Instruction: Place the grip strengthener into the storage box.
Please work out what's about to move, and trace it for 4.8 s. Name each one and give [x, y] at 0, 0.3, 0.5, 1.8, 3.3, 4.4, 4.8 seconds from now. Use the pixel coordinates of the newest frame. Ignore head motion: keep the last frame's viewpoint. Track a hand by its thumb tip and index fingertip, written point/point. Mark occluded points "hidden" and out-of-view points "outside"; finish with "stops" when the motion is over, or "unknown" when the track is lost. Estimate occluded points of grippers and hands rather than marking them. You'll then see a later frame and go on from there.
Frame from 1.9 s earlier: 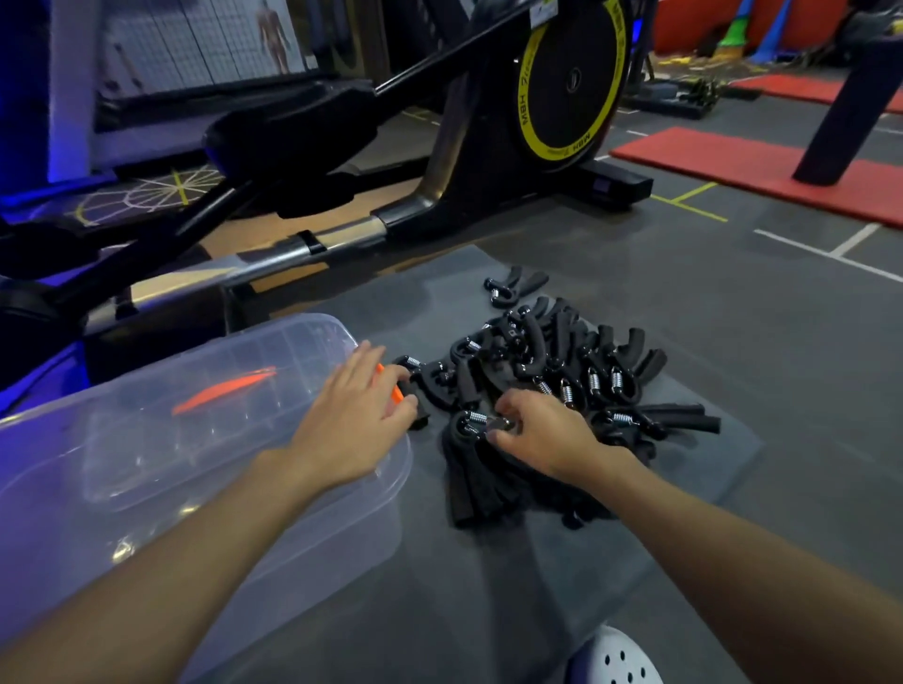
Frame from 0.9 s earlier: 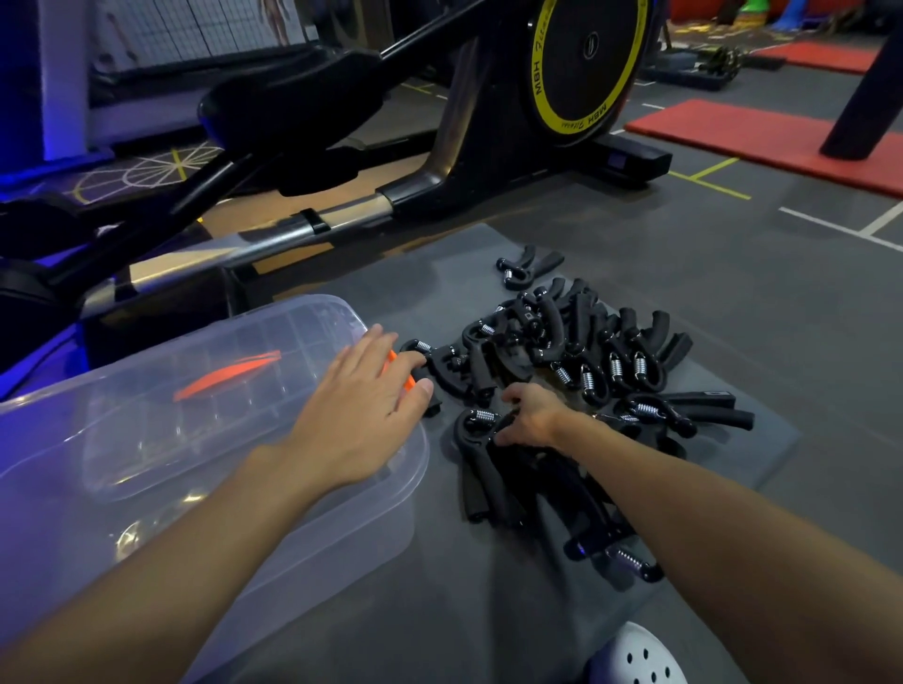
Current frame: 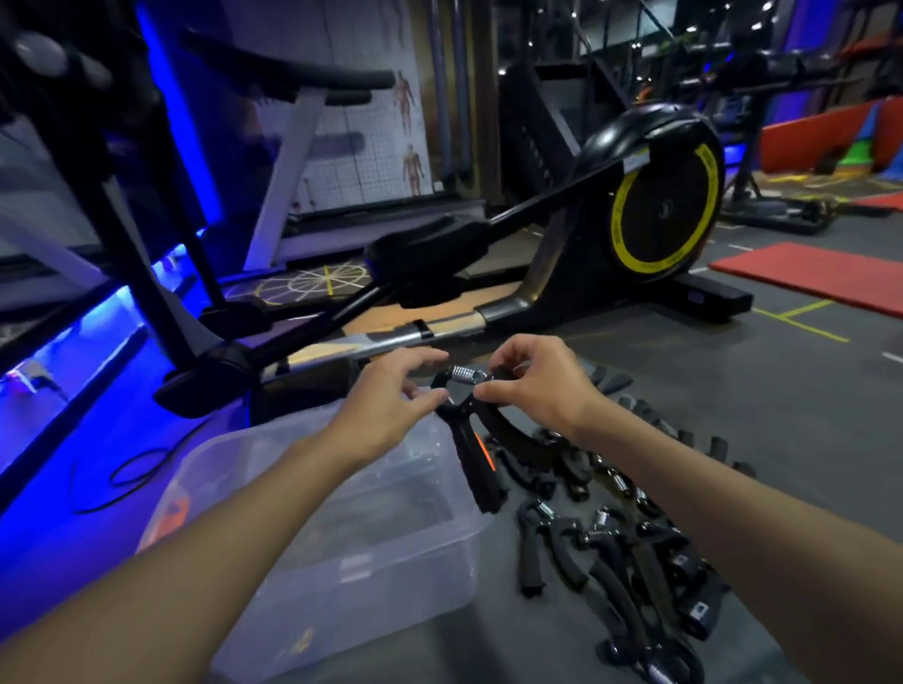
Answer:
black grip strengthener: [487, 430] [370, 448] [288, 461] [231, 571] stops
black grip strengthener: hidden hidden hidden hidden hidden [609, 493] [480, 408]
left hand: [446, 393]/[451, 355] [339, 404]/[346, 392] [258, 413]/[264, 403] [181, 500]/[182, 461] [430, 486]/[445, 447] [476, 493]/[485, 470] [430, 419]/[428, 409]
right hand: [472, 394]/[492, 377] [354, 417]/[371, 395] [285, 465]/[272, 401] [211, 595]/[221, 530] [512, 449]/[512, 438] [588, 480]/[593, 443] [496, 397]/[505, 359]

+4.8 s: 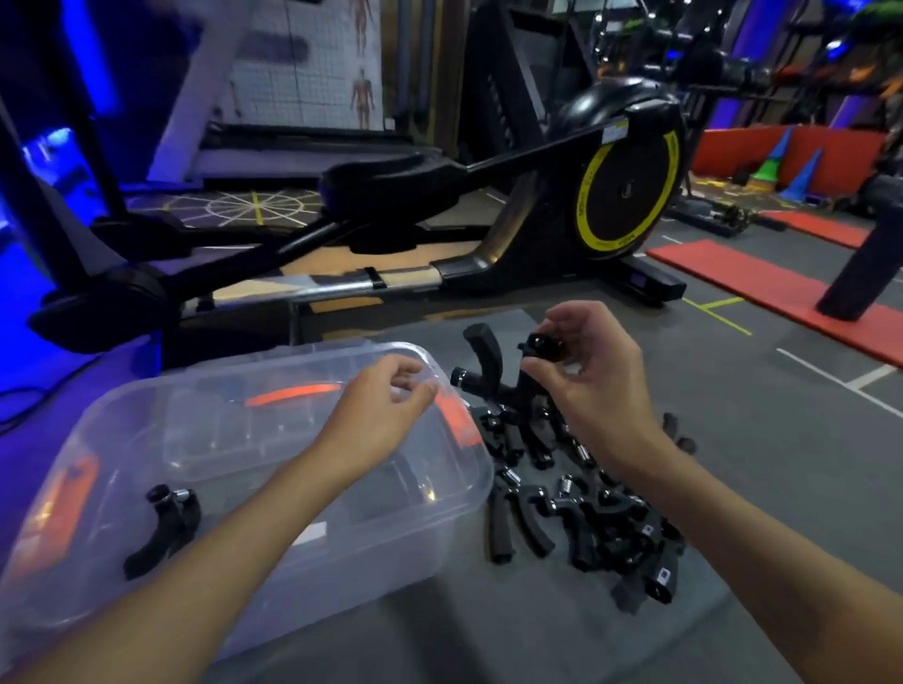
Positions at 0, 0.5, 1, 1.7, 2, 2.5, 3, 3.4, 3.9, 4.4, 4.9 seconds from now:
black grip strengthener: [505, 372] [311, 393] [174, 459] [185, 490] [197, 523] [189, 543] [186, 543] [193, 528] stops
black grip strengthener: hidden hidden hidden hidden hidden hidden hidden hidden hidden [595, 500] [611, 519]
left hand: [432, 380]/[426, 368] [278, 393]/[282, 397] [158, 415]/[152, 383] [104, 437]/[115, 403] [81, 474]/[79, 420] [88, 476]/[75, 416] [92, 471]/[81, 419] [228, 375]/[240, 352] [508, 436]/[497, 400] [507, 442]/[497, 411] [508, 443]/[498, 421]
right hand: [521, 362]/[545, 319] [315, 381]/[328, 337] [161, 508]/[174, 361] [157, 538]/[157, 439] [179, 557]/[182, 477] [170, 572]/[178, 491] [170, 566]/[184, 475] [276, 456]/[286, 387] [551, 439]/[555, 421] [569, 495]/[581, 463] [589, 546]/[606, 497]

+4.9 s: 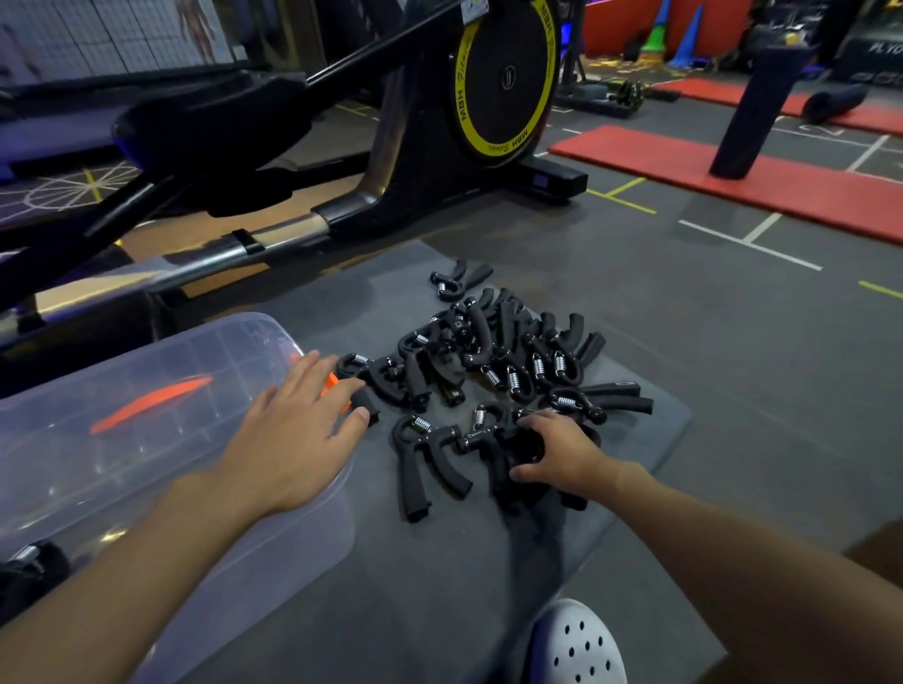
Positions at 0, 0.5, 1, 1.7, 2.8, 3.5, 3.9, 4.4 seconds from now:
black grip strengthener: [525, 441] [521, 424] [421, 322] outside [38, 582] [31, 613] [32, 613] [40, 593]
left hand: [360, 407]/[366, 378] [359, 404]/[366, 375] [347, 348]/[337, 330] outside outside outside outside outside/[2, 381]
right hand: [506, 476]/[519, 419] [523, 438]/[523, 419] [432, 347]/[427, 313] outside outside/[17, 527] [13, 642]/[7, 548] [3, 651]/[14, 532] [124, 406]/[108, 366]

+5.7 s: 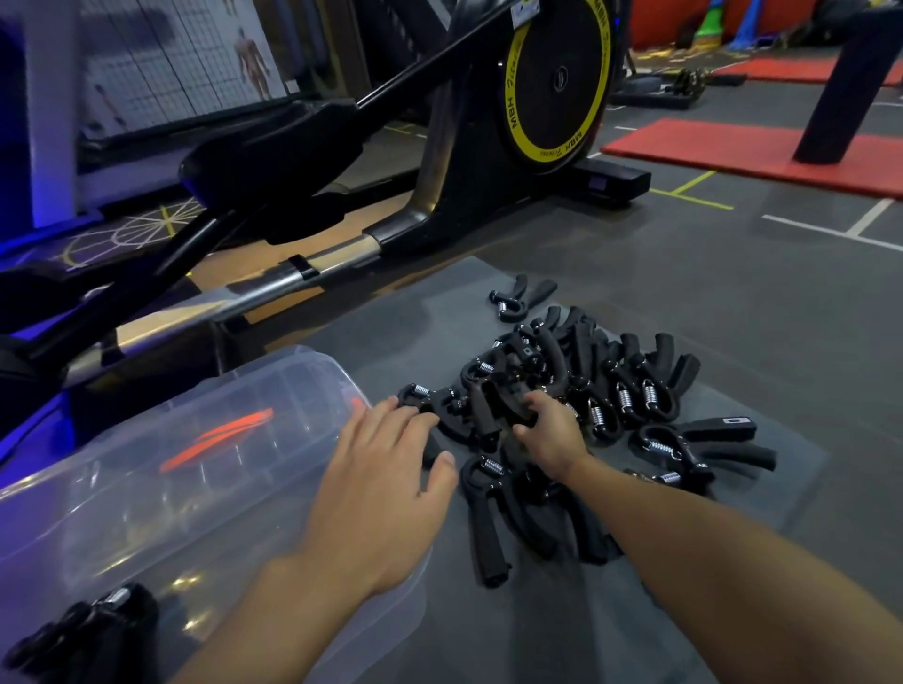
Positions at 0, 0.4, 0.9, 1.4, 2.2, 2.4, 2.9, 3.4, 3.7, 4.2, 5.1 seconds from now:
black grip strengthener: [508, 405] [510, 397] [473, 339] [77, 563] outside outside outside [95, 680] [101, 680] outside [110, 660]
left hand: [445, 451]/[443, 407] [444, 453]/[443, 413] [379, 371]/[364, 329] [90, 450]/[75, 406] outside outside outside outside outside outside [218, 487]/[254, 419]
right hand: [515, 427]/[523, 403] [517, 401]/[523, 383] [505, 361]/[496, 332] [142, 543]/[83, 530] outside outside outside/[44, 595] outside/[111, 610] outside/[105, 628] outside/[93, 629] [310, 382]/[291, 368]

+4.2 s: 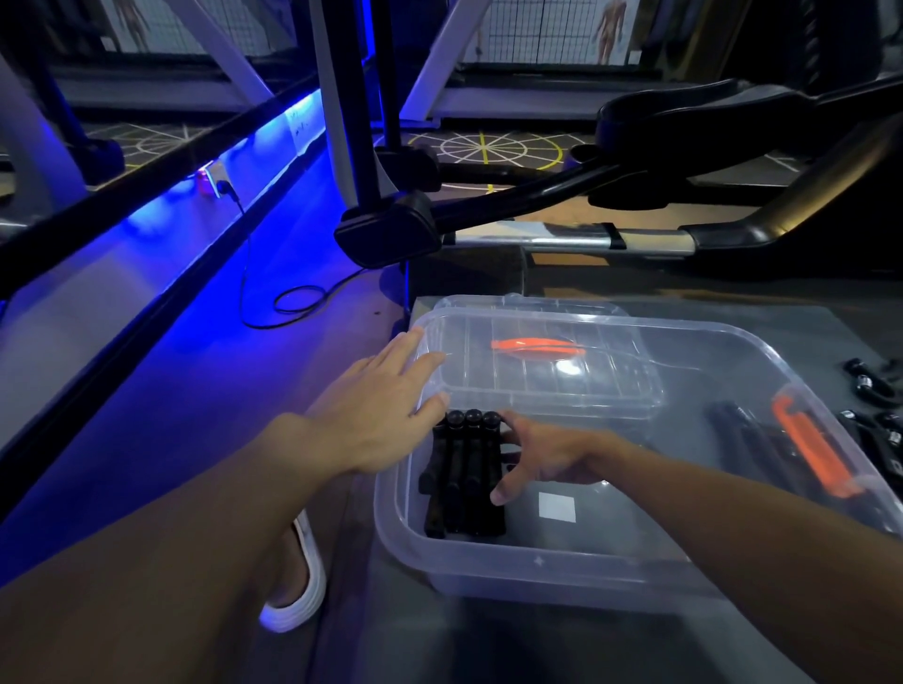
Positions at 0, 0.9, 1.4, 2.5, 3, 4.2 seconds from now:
black grip strengthener: [828, 605] [828, 605] [829, 581] outside [826, 359] [573, 389]
left hand: [445, 390]/[448, 344] [853, 422]/[800, 374] outside outside/[893, 444] [781, 327]/[779, 293] [571, 324]/[570, 306]
right hand: [499, 505]/[475, 433] [801, 364]/[794, 343] [856, 610]/[881, 544] outside [820, 423]/outside [560, 439]/[550, 303]

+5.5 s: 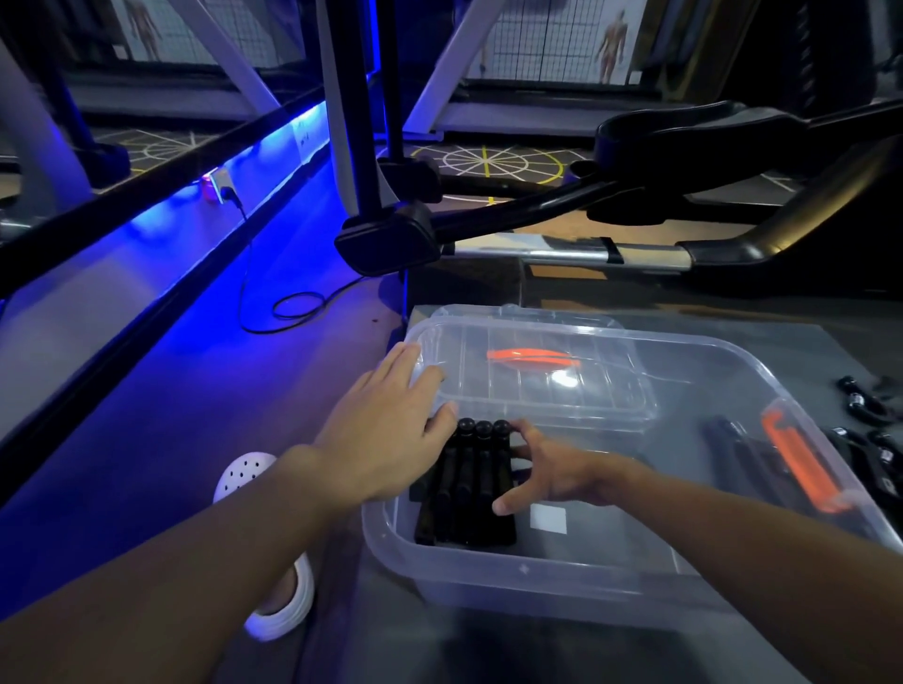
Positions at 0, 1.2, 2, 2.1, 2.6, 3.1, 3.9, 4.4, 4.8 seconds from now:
black grip strengthener: [502, 481] [519, 490] stops
black grip strengthener: outside outside outside outside outside outside [565, 480] [530, 480] [529, 479]
left hand: [453, 400]/[445, 370] outside outside/[890, 547] outside/[890, 548] outside outside [558, 450]/[561, 439] [520, 445]/[523, 432] [515, 444]/[521, 434]
right hand: [499, 514]/[498, 431] outside [896, 664]/outside [896, 663]/outside outside outside [731, 489]/[725, 406] [720, 486]/[720, 413] [723, 488]/[721, 416]

